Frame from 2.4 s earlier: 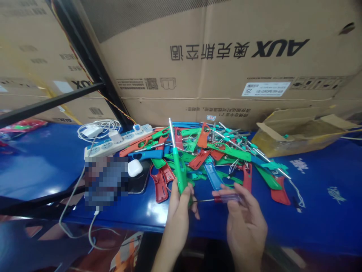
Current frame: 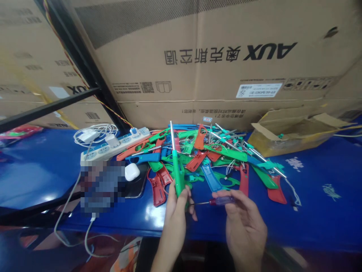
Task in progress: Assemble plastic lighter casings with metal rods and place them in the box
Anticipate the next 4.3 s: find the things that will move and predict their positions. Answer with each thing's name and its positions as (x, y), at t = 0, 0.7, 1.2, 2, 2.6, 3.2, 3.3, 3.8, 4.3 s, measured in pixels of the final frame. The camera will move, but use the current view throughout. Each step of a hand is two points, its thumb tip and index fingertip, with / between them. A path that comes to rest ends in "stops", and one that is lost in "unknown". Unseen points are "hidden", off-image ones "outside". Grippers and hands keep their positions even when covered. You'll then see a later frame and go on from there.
green lighter with metal rod: (178, 174) (179, 174) (181, 172) (178, 173) (176, 173) (182, 175) (184, 176) (231, 192) (238, 189)
small screwdriver: (216, 201) (214, 203) (219, 204) (213, 203) (222, 204) (223, 197) (222, 196) (206, 197) (206, 197)
left hand: (189, 186)/(188, 188) (189, 185)/(185, 182) (190, 186)/(182, 178) (186, 184)/(183, 175) (185, 183)/(177, 173) (191, 186)/(179, 174) (194, 188)/(181, 175) (230, 237)/(221, 190) (225, 222)/(232, 208)
right hand: (226, 202)/(227, 192) (223, 204)/(225, 200) (223, 197)/(231, 198) (218, 202)/(219, 197) (233, 200)/(231, 197) (222, 203)/(224, 198) (224, 202)/(222, 197) (216, 206)/(210, 197) (234, 195)/(235, 194)

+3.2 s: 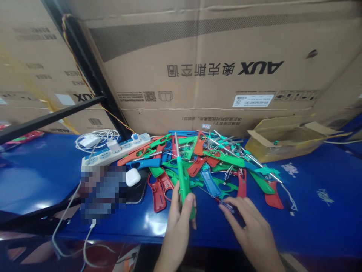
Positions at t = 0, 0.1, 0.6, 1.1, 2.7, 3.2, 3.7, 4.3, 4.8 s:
green lighter with metal rod: (183, 180) (185, 181) (230, 197) (237, 194) (240, 191) (273, 164) (299, 142) (310, 139) (327, 135)
small screwdriver: (222, 202) (221, 201) (205, 204) stops
left hand: (192, 191)/(179, 180) (194, 192)/(182, 181) (230, 241)/(221, 195) (225, 226)/(231, 213) (216, 220)/(220, 211) unknown
right hand: (222, 208)/(223, 204) (224, 206)/(222, 202) (216, 211)/(210, 202) (233, 199)/(234, 199) (246, 200)/(236, 192) unknown

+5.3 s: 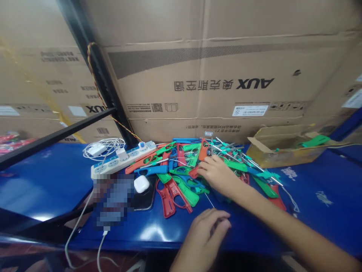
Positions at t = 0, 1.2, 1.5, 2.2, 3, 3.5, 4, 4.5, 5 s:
red lighter casing half: (197, 171) (242, 140) (239, 141) (238, 143) (243, 123) (228, 134) (248, 128) (211, 252) (221, 214)
metal rod with green fitting and wires: hidden hidden hidden hidden (199, 143) (188, 146) (181, 139) (168, 222) (192, 215)
left hand: (228, 221)/(234, 219) (229, 223)/(234, 219) (228, 223)/(233, 219) (222, 179)/(220, 168) (211, 142)/(204, 134) (197, 147)/(197, 144) (185, 139)/(185, 136) (170, 225)/(172, 215) (200, 219)/(200, 210)
right hand: (202, 172)/(199, 176) (240, 137)/(244, 136) (243, 137)/(245, 139) (243, 140)/(243, 142) (250, 123)/(252, 123) (238, 136)/(238, 139) (256, 135)/(257, 134) outside/(217, 259) (234, 222)/(223, 218)

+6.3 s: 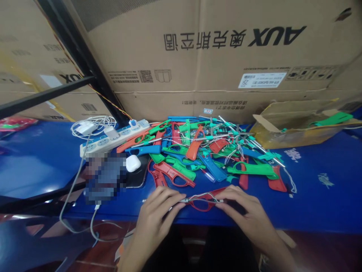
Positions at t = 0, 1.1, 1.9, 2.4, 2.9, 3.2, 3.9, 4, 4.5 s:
left hand: (181, 205)/(188, 199) (185, 205)/(192, 199) (185, 197)/(190, 190) (185, 200)/(191, 193) (185, 204)/(192, 199) (185, 205)/(192, 200) (185, 205)/(193, 199) (186, 205)/(192, 199) (184, 204)/(190, 199)
right hand: (217, 201)/(213, 200) (214, 207)/(211, 204) (216, 202)/(212, 202) (217, 201)/(213, 199) (212, 205)/(210, 194) (214, 207)/(210, 200) (213, 208)/(206, 203) (212, 207)/(204, 202) (211, 214)/(205, 209)

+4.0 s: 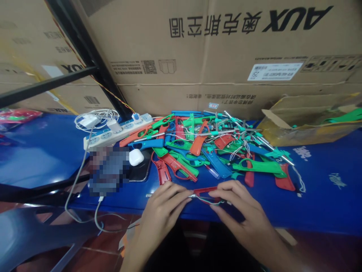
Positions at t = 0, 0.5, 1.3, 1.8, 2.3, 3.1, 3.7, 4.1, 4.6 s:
metal rod with green fitting and wires: (178, 196) (177, 196) (183, 198) (187, 199) (185, 199) (184, 199) (186, 193) (187, 193) (182, 189)
left hand: (189, 200)/(196, 195) (187, 199)/(194, 194) (191, 204)/(201, 197) (196, 204)/(204, 199) (197, 205)/(204, 199) (195, 203)/(205, 199) (197, 196)/(205, 190) (197, 197)/(204, 191) (193, 191)/(198, 185)
right hand: (216, 203)/(209, 198) (215, 210)/(209, 205) (211, 204)/(201, 189) (215, 205)/(210, 201) (217, 201)/(210, 202) (210, 197)/(214, 207) (225, 193)/(224, 190) (225, 189)/(221, 189) (218, 183)/(213, 185)

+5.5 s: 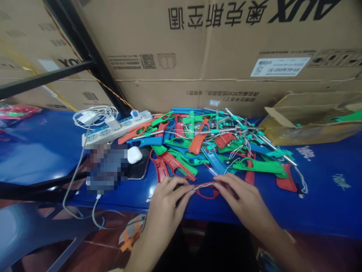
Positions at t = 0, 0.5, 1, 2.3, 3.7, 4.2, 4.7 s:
red lighter casing half: (214, 188) (219, 185) (221, 187) (221, 189) stops
metal rod with green fitting and wires: (180, 192) (175, 194) (176, 196) (168, 205) (169, 198) (167, 196) (169, 192)
left hand: (192, 191)/(197, 187) (201, 191)/(204, 183) (206, 183)/(207, 186) (203, 191)/(205, 199) (200, 183)/(200, 185) (211, 198)/(213, 195) (213, 194)/(213, 196)
right hand: (217, 184)/(212, 181) (224, 196)/(221, 193) (226, 196)/(221, 198) (227, 205)/(218, 205) (225, 198)/(220, 197) stops

